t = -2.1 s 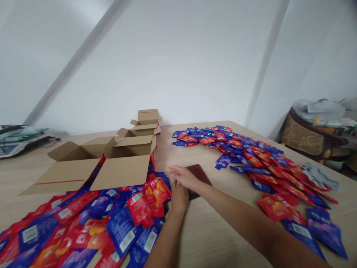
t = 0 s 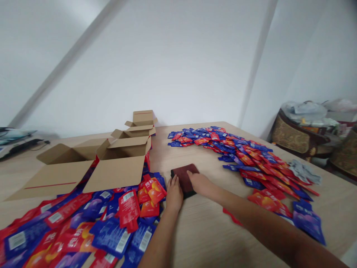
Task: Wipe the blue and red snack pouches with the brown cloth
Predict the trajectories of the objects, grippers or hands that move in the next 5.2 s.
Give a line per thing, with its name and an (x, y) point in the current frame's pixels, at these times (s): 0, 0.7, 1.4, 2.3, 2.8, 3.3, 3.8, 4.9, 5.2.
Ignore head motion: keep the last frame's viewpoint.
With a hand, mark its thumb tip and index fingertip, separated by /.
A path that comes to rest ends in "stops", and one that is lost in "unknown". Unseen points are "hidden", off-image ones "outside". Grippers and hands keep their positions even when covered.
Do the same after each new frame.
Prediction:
blue snack pouch: hidden (188, 165) (191, 176) (189, 182) (187, 180) (192, 169) (185, 181) (146, 201) (146, 201)
right hand: (193, 182)/(187, 171) (181, 175)/(180, 167) (194, 174)/(189, 160) (191, 200)/(184, 184) (186, 173)/(187, 165) (192, 173)/(192, 166) (184, 169)/(183, 164) (160, 184)/(158, 177) (208, 153)/(207, 146)

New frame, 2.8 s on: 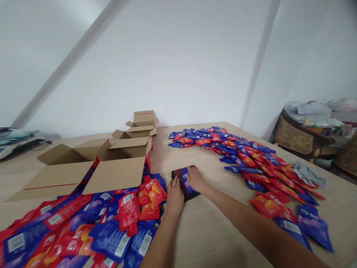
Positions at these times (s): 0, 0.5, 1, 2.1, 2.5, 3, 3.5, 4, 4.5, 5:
blue snack pouch: (188, 182) (193, 171) (186, 184) (144, 208) stops
blue snack pouch: hidden hidden hidden hidden hidden hidden (193, 159) (189, 175) (188, 172) (206, 175)
right hand: (187, 175)/(188, 167) (193, 175)/(193, 167) (185, 170)/(184, 165) (161, 186)/(158, 179) (209, 154)/(208, 147) (221, 153)/(217, 148) (199, 162)/(195, 157) (185, 179)/(183, 170) (185, 177)/(184, 170) (200, 171)/(196, 160)

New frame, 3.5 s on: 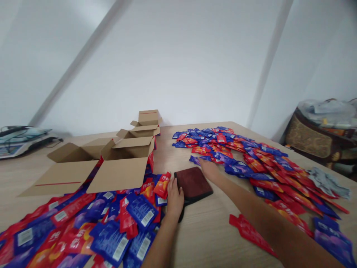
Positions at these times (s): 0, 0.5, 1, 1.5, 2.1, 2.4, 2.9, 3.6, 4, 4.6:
blue snack pouch: (196, 160) (191, 177) (190, 173) (209, 178) (190, 177) (182, 176) (190, 191) (186, 176) (187, 173) (158, 197)
right hand: (202, 164)/(198, 158) (187, 181)/(185, 172) (187, 179)/(186, 171) (203, 173)/(199, 162) (182, 174)/(183, 166) (182, 182)/(182, 171) (198, 175)/(192, 162) (183, 184)/(185, 173) (188, 185)/(186, 176) (175, 181)/(170, 174)

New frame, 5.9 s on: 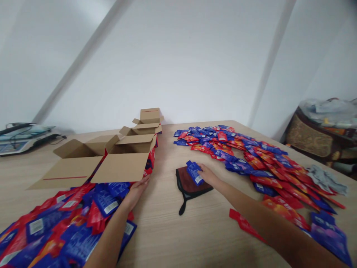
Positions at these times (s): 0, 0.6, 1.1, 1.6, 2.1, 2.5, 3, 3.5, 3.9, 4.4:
red snack pouch: (96, 214) (102, 210) stops
blue snack pouch: (119, 189) (158, 210) stops
blue snack pouch: (195, 173) (191, 172) (204, 166) (188, 182) (199, 172) (193, 180) (199, 167) (189, 179) (187, 171) (198, 177)
left hand: (149, 182)/(152, 177) (179, 178)/(179, 169) (186, 182)/(184, 174) (185, 186)/(186, 174) (186, 184)/(183, 175) stops
right hand: (198, 170)/(194, 163) (191, 179)/(190, 170) (207, 170)/(204, 161) (189, 173)/(188, 168) (200, 168)/(201, 166) (192, 163)/(192, 157) (198, 168)/(199, 158) (191, 180)/(187, 171) (189, 174)/(186, 168) (202, 177)/(196, 166)

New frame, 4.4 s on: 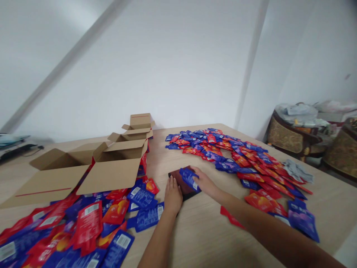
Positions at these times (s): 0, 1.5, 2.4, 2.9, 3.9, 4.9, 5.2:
blue snack pouch: (190, 179) (136, 232) stops
blue snack pouch: hidden (203, 156) (185, 175) (184, 176) (181, 178) (193, 177) (194, 178)
right hand: (193, 178)/(187, 169) (201, 160)/(201, 153) (182, 186)/(179, 177) (183, 190)/(179, 179) (182, 179)/(180, 172) (192, 174)/(197, 171) (189, 164)/(193, 168)

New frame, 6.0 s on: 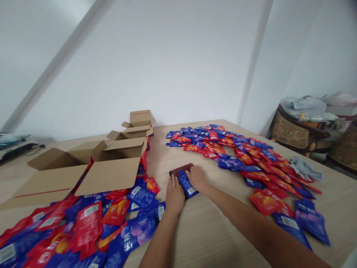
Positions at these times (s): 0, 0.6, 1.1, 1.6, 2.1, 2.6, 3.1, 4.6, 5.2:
blue snack pouch: (187, 183) (190, 174) (178, 176) (175, 175) (163, 181) (161, 185) stops
red snack pouch: hidden hidden (210, 156) (208, 152) (207, 156) (184, 177) (183, 178) (186, 183) (184, 170)
right hand: (187, 171)/(191, 171) (189, 169)/(192, 166) (175, 159)/(175, 155) (212, 159)/(208, 153) (208, 155)/(205, 153) (186, 180)/(182, 172) (184, 186)/(181, 176) (192, 190)/(184, 180) (185, 175)/(184, 166)

